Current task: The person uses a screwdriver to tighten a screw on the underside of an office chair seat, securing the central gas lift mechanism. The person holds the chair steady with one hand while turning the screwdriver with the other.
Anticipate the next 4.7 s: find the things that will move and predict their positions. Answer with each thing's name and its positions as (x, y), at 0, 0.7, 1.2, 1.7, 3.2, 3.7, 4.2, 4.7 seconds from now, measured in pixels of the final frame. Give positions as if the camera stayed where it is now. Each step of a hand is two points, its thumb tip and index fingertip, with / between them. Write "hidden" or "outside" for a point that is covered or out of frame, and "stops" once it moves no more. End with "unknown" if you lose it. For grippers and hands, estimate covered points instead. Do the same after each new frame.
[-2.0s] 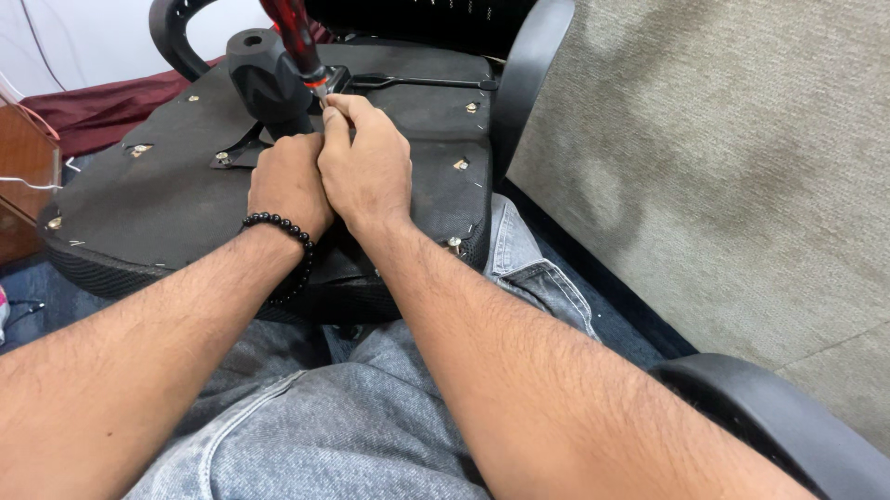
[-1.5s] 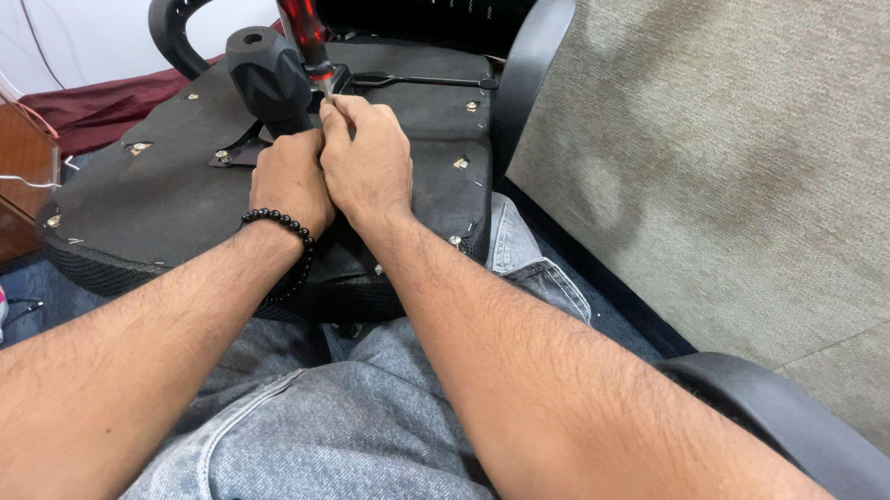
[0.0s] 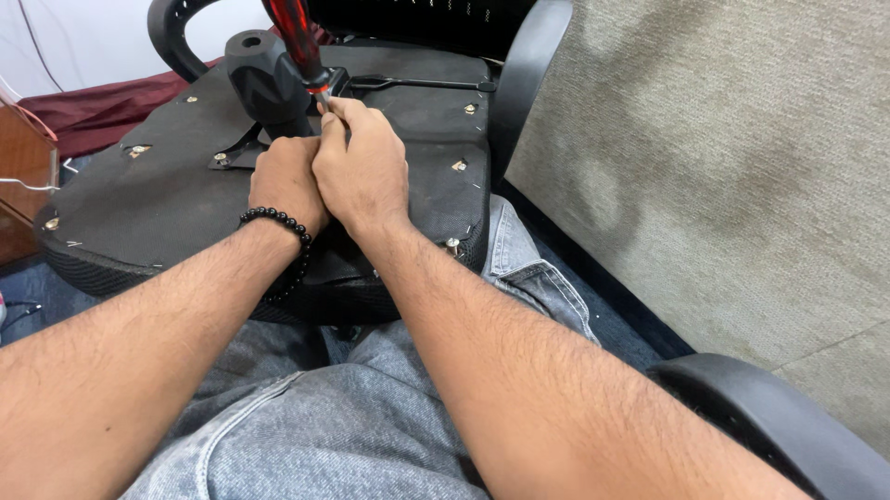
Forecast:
red and black screwdriver: (309, 62) (335, 63) (325, 62) (314, 72) (316, 70) (334, 76) (333, 69) (329, 63)
right hand: (327, 114)/(326, 103) (338, 106)/(344, 108) (333, 107)/(337, 108) (320, 114)/(324, 108) (326, 119)/(326, 111) (324, 116)/(342, 125) (332, 122)/(348, 128) (335, 111)/(341, 111)

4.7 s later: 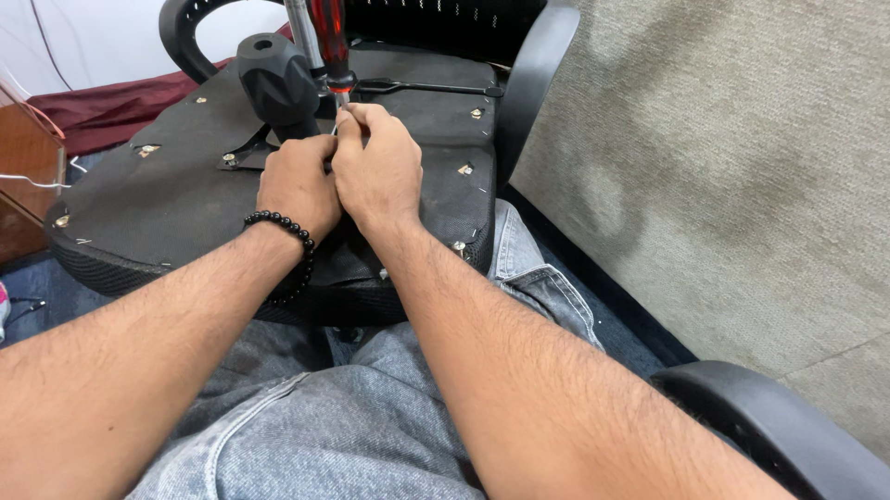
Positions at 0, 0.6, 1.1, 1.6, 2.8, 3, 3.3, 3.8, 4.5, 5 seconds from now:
red and black screwdriver: (335, 64) (347, 64) (323, 67) (333, 65) (348, 70) (345, 69) (380, 65) (372, 65) (344, 58) (342, 63)
right hand: (341, 111)/(347, 111) (343, 109)/(352, 111) (336, 118)/(341, 113) (333, 112)/(339, 101) (341, 115)/(352, 118) (339, 118)/(353, 119) (350, 110)/(361, 118) (360, 112)/(367, 116) (345, 114)/(352, 124) (339, 115)/(350, 121)

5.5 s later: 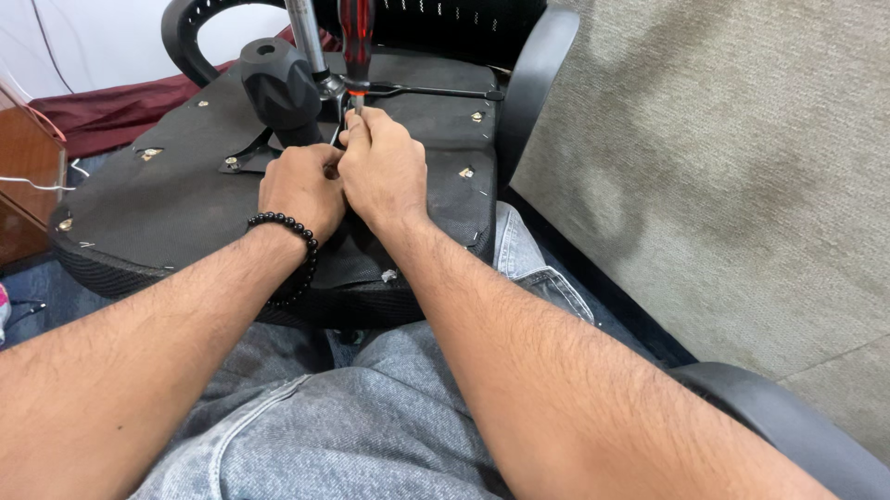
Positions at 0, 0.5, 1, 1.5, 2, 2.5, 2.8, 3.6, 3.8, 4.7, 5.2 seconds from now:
red and black screwdriver: (357, 67) (342, 72) (343, 66) (341, 72) (327, 73) (326, 72) (337, 66) (337, 69) (337, 69) (347, 68) (358, 64)
right hand: (352, 118)/(352, 118) (337, 123)/(354, 127) (345, 118)/(343, 128) (336, 121)/(353, 133) (336, 117)/(342, 115) (333, 124)/(347, 128) (346, 116)/(345, 118) (337, 121)/(354, 122) (340, 122)/(351, 127) (341, 114)/(350, 115) (355, 111)/(358, 113)

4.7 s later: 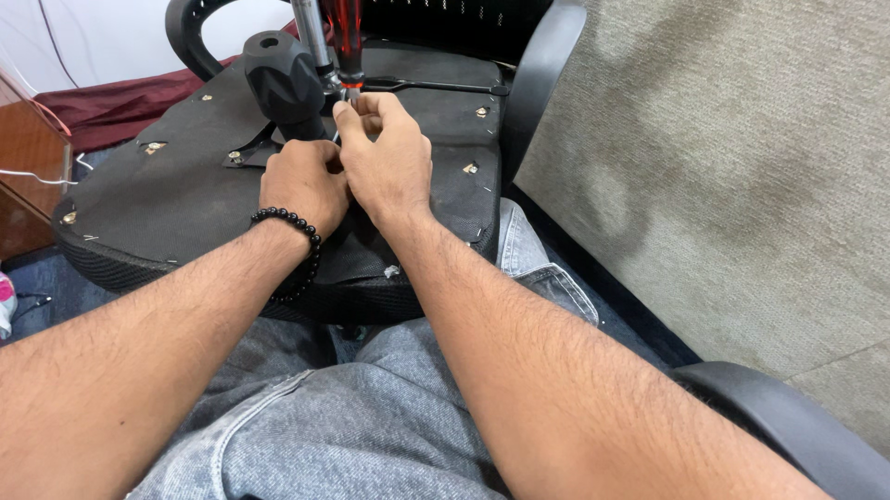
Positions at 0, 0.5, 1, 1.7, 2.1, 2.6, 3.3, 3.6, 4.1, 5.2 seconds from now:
red and black screwdriver: (350, 61) (361, 58) (351, 58) (369, 57) (357, 59) (330, 58) (338, 56) (338, 59) (353, 58) (355, 57)

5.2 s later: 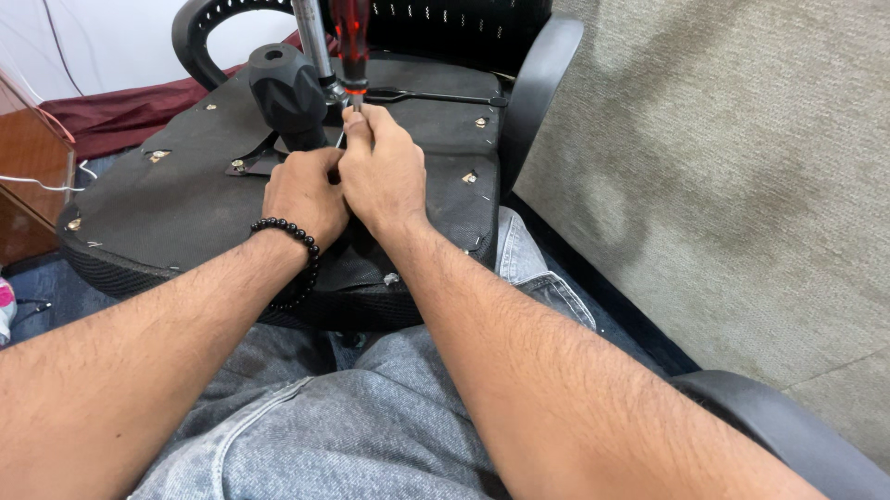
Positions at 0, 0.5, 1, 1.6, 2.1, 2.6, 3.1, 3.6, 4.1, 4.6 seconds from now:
red and black screwdriver: (355, 67) (307, 74) (355, 60) (342, 62) (347, 62) (339, 62) (321, 75) (310, 72) (331, 63) (335, 62)
left hand: (348, 174)/(350, 168) (331, 161)/(335, 156) (348, 163)/(348, 152) (345, 156)/(345, 152) (344, 165)/(348, 157) (344, 164)/(342, 159) (342, 166)/(343, 160) (347, 164)/(345, 163) (343, 164)/(345, 158) (344, 156)/(348, 154)
right hand: (353, 113)/(350, 113) (330, 124)/(342, 124) (354, 110)/(358, 115) (338, 119)/(359, 107) (345, 118)/(360, 108) (345, 121)/(343, 120) (331, 121)/(339, 131) (324, 123)/(347, 113) (340, 113)/(343, 119) (340, 121)/(351, 123)

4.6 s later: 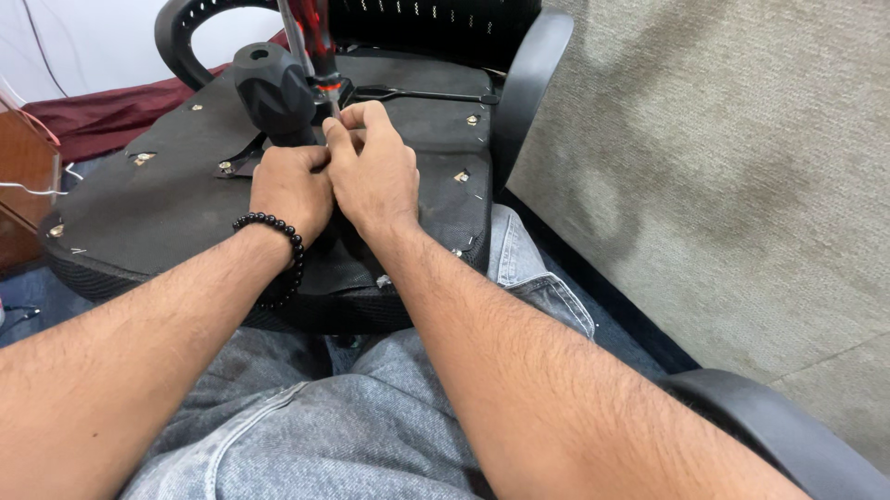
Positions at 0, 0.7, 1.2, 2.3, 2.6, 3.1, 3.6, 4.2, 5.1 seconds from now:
red and black screwdriver: (324, 64) (350, 61) (322, 64) (321, 56) (313, 61) (298, 68) (337, 61) stops

